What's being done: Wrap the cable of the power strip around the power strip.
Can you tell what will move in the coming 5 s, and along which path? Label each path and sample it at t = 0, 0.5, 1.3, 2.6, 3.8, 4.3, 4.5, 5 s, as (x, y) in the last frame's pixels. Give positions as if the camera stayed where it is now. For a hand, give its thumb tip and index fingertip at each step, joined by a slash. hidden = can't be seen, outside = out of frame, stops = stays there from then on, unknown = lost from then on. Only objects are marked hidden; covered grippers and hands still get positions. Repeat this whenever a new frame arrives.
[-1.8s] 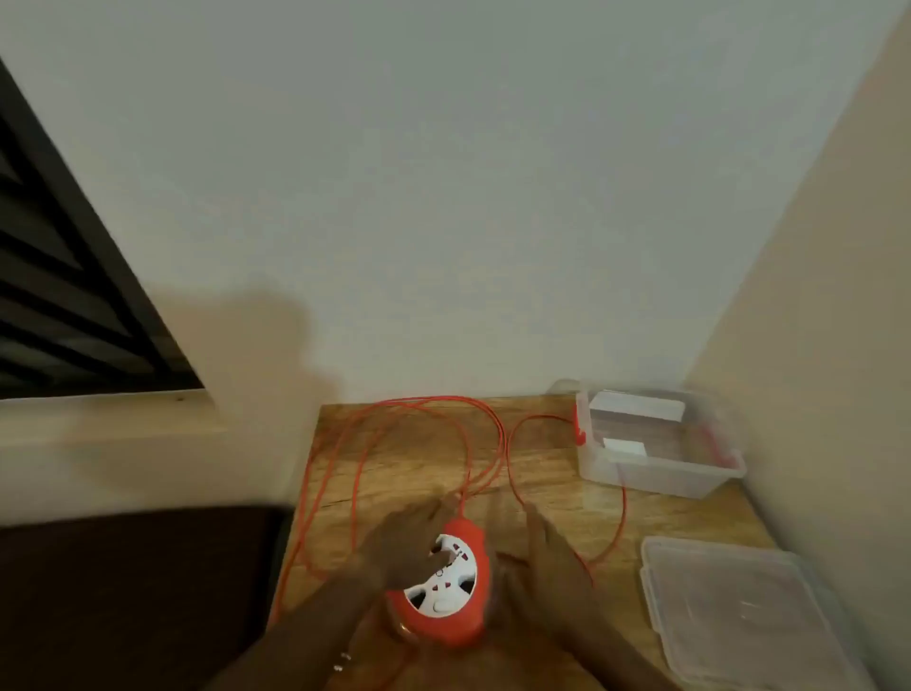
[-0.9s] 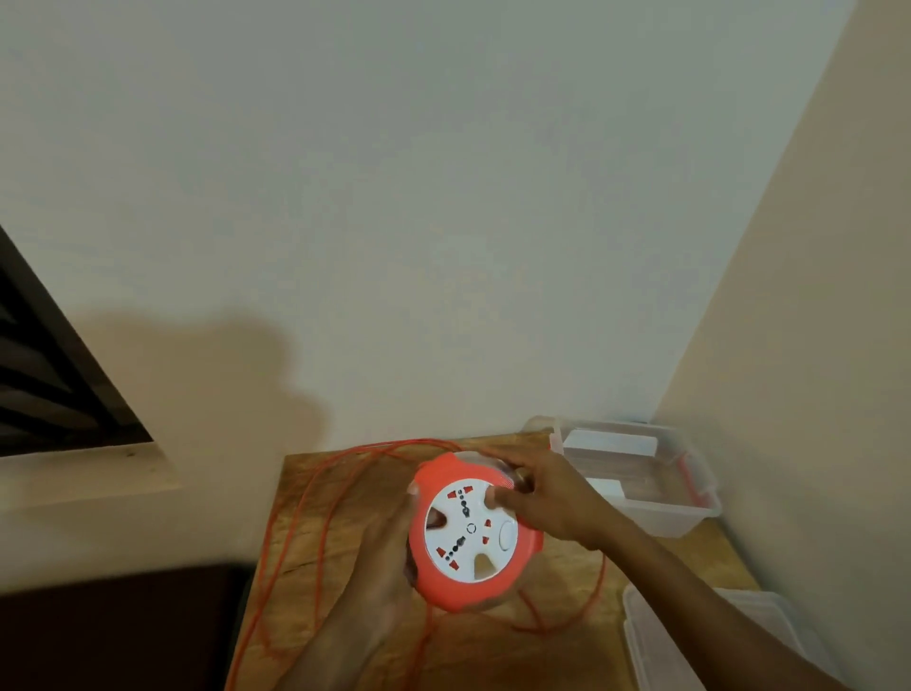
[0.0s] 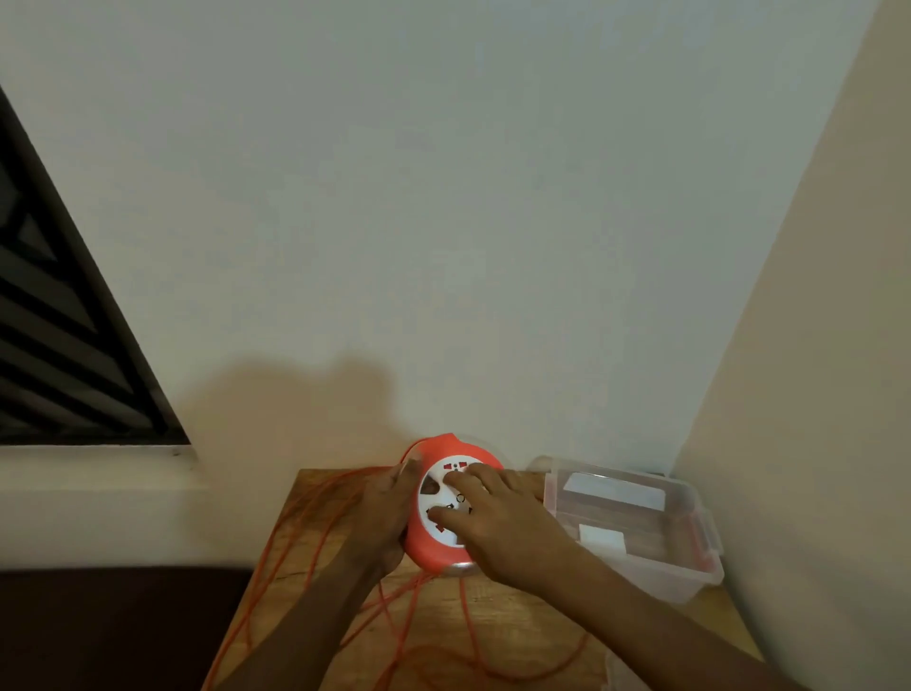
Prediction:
round red and white power strip reel with cable: (455, 503) (437, 499) (431, 495) (438, 502) (438, 486) (429, 473) (428, 477) (439, 493)
left hand: (420, 461)/(437, 468) (397, 457)/(420, 462) (397, 441)/(416, 445) (404, 448)/(425, 456) (392, 442)/(414, 441) (384, 432)/(406, 436) (386, 432)/(406, 434) (403, 440)/(425, 449)
right hand: (474, 560)/(440, 517) (459, 544)/(418, 492) (438, 523)/(401, 467) (446, 528)/(410, 493) (420, 506)/(417, 456) (414, 489)/(439, 469) (437, 506)/(414, 463) (417, 511)/(395, 490)

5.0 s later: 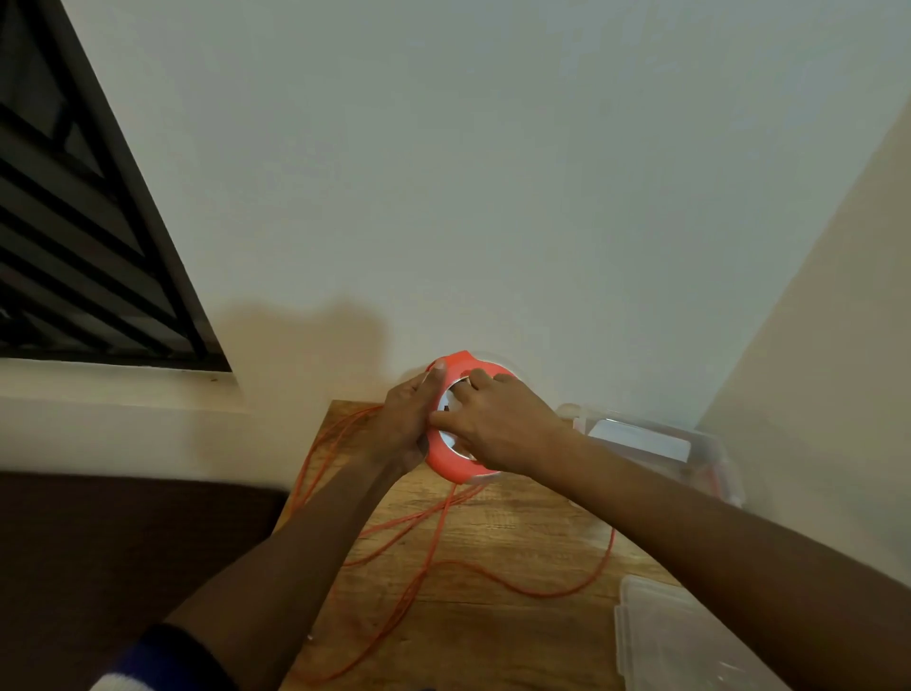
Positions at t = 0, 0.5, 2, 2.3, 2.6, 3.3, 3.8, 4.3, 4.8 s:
round red and white power strip reel with cable: (475, 417) (476, 410) (478, 404) (474, 411) (471, 412) (474, 408) (471, 398) (461, 398) (459, 395)
left hand: (443, 365)/(461, 378) (444, 362)/(463, 373) (441, 353)/(457, 362) (449, 354)/(466, 370) (445, 359)/(460, 372) (445, 357)/(462, 369) (435, 351)/(454, 361) (433, 352)/(448, 361) (433, 343)/(448, 354)
right hand: (454, 431)/(435, 410) (467, 376)/(497, 361) (488, 428)/(478, 402) (488, 439)/(449, 412) (479, 437)/(442, 425) (463, 440)/(448, 381) (462, 397)/(486, 370) (484, 422)/(443, 405) (474, 426)/(442, 391)

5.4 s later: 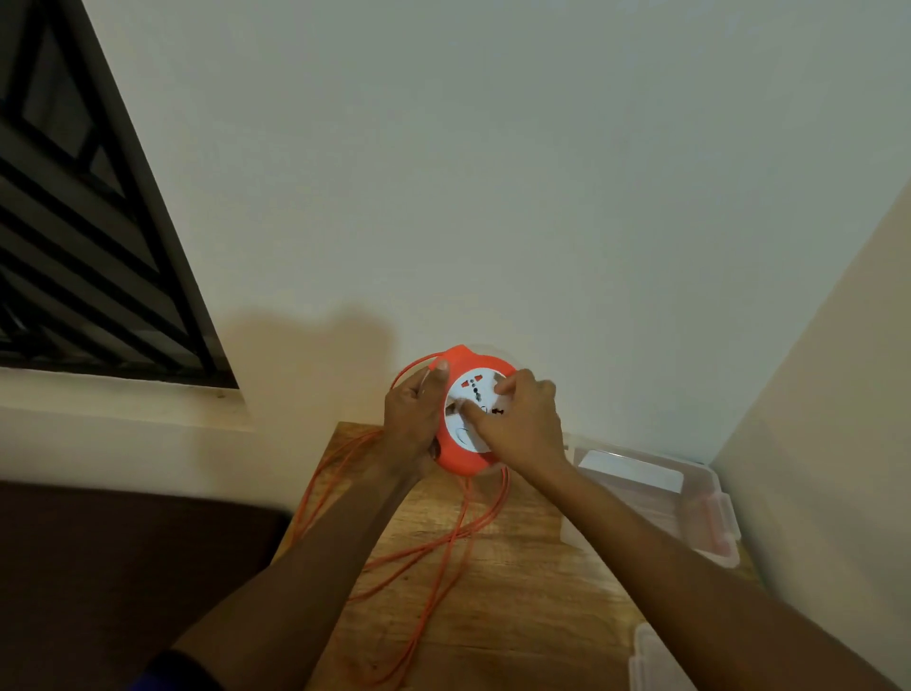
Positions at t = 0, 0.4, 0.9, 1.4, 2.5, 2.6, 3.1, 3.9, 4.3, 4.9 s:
round red and white power strip reel with cable: (478, 410) (474, 427) (476, 426) (475, 420) (476, 418) (478, 419) (470, 429) (475, 428) (479, 419) (474, 420)
left hand: (443, 366)/(463, 373) (445, 378)/(460, 386) (440, 375)/(453, 380) (429, 377)/(449, 388) (444, 365)/(461, 369) (444, 363)/(461, 368) (436, 379)/(453, 386) (444, 375)/(461, 382) (443, 368)/(460, 381) (431, 376)/(445, 379)
right hand: (458, 402)/(497, 387) (493, 454)/(451, 412) (477, 453)/(443, 406) (446, 434)/(462, 426) (459, 443)/(453, 383) (455, 436)/(469, 381) (481, 457)/(466, 409) (484, 452)/(454, 409) (458, 438)/(466, 379) (481, 456)/(472, 407)

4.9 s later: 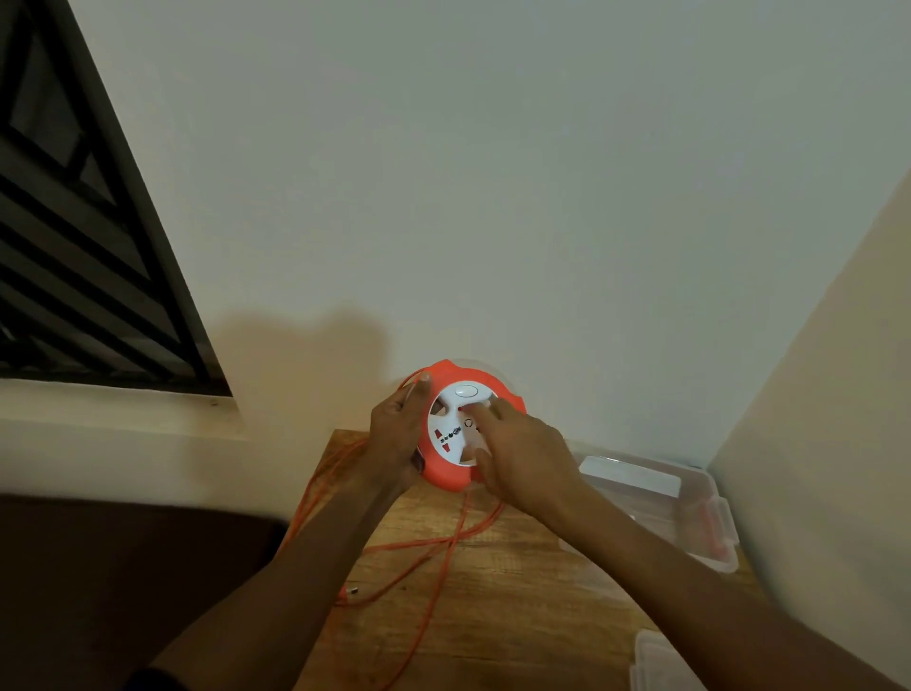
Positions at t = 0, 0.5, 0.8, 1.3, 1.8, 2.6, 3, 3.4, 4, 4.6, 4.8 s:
round red and white power strip reel with cable: (470, 423) (475, 442) (475, 442) (468, 427) (473, 430) (472, 440) (483, 428) (477, 428) (477, 441) stops
left hand: (427, 379)/(441, 383) (452, 387)/(469, 398) (453, 387)/(469, 397) (432, 380)/(446, 383) (437, 379)/(454, 384) (455, 387)/(469, 403) (453, 377)/(467, 393) (446, 379)/(459, 396) (455, 382)/(472, 396) (464, 388)/(473, 402) (465, 385)/(473, 405)
right hand: (477, 459)/(468, 410) (494, 483)/(461, 466) (488, 474)/(446, 445) (463, 424)/(480, 395) (495, 470)/(467, 459) (487, 470)/(449, 449) (481, 463)/(469, 404) (466, 411)/(490, 392) (506, 470)/(478, 462) (507, 489)/(457, 458) (515, 480)/(459, 456)

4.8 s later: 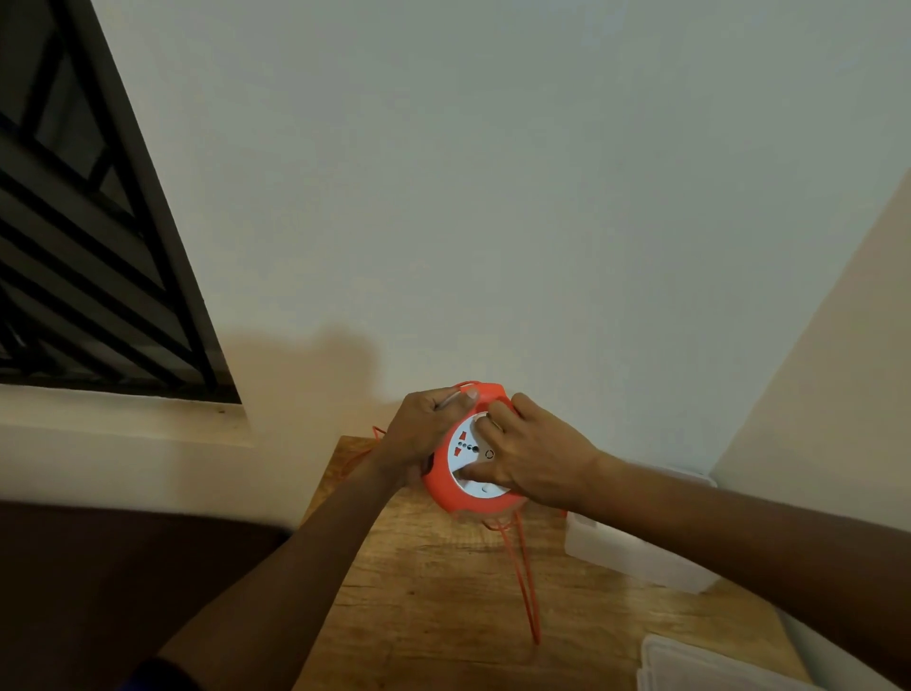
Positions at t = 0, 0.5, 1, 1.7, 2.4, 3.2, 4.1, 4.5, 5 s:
round red and white power strip reel with cable: (477, 450) (480, 449) (475, 413) (476, 428) (480, 407) (480, 433) (472, 404) (466, 414) (477, 434)
left hand: (469, 390)/(477, 410) (462, 390)/(474, 406) (443, 368)/(452, 386) (448, 375)/(460, 393) (443, 366)/(457, 394) (455, 378)/(470, 390) (441, 361)/(449, 383) (426, 372)/(443, 380) (454, 378)/(467, 396)
right hand: (519, 486)/(462, 461) (512, 480)/(461, 443) (475, 389)/(488, 399) (489, 467)/(455, 449) (456, 408)/(482, 367) (500, 461)/(468, 459) (470, 403)/(474, 406) (488, 449)/(469, 437) (500, 464)/(458, 445)

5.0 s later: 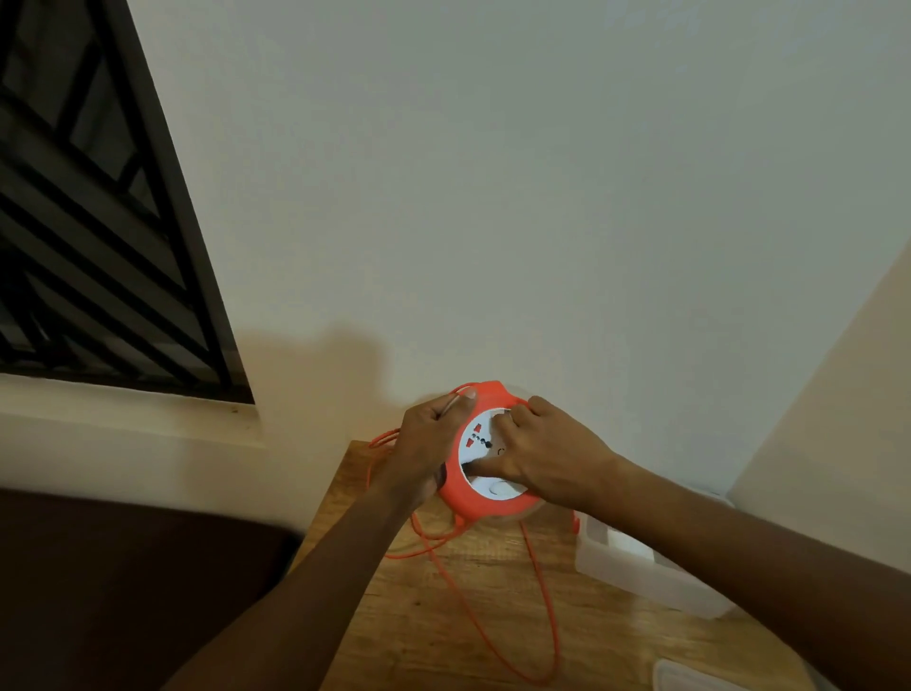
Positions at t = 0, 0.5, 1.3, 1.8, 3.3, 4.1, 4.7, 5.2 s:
round red and white power strip reel with cable: (492, 450) (495, 430) (497, 463) (496, 454) (483, 449) (487, 471) (503, 433) (489, 440)
left hand: (470, 391)/(484, 410) (467, 381)/(477, 393) (472, 400)/(486, 404) (468, 394)/(487, 407) (447, 393)/(460, 404) (480, 398)/(489, 419) (460, 386)/(477, 396) (443, 392)/(462, 403)
right hand: (515, 482)/(473, 460) (494, 410)/(504, 410) (523, 505)/(483, 487) (514, 488)/(472, 447) (521, 476)/(490, 470) (529, 496)/(490, 498) (485, 452)/(486, 391) (488, 451)/(499, 414)

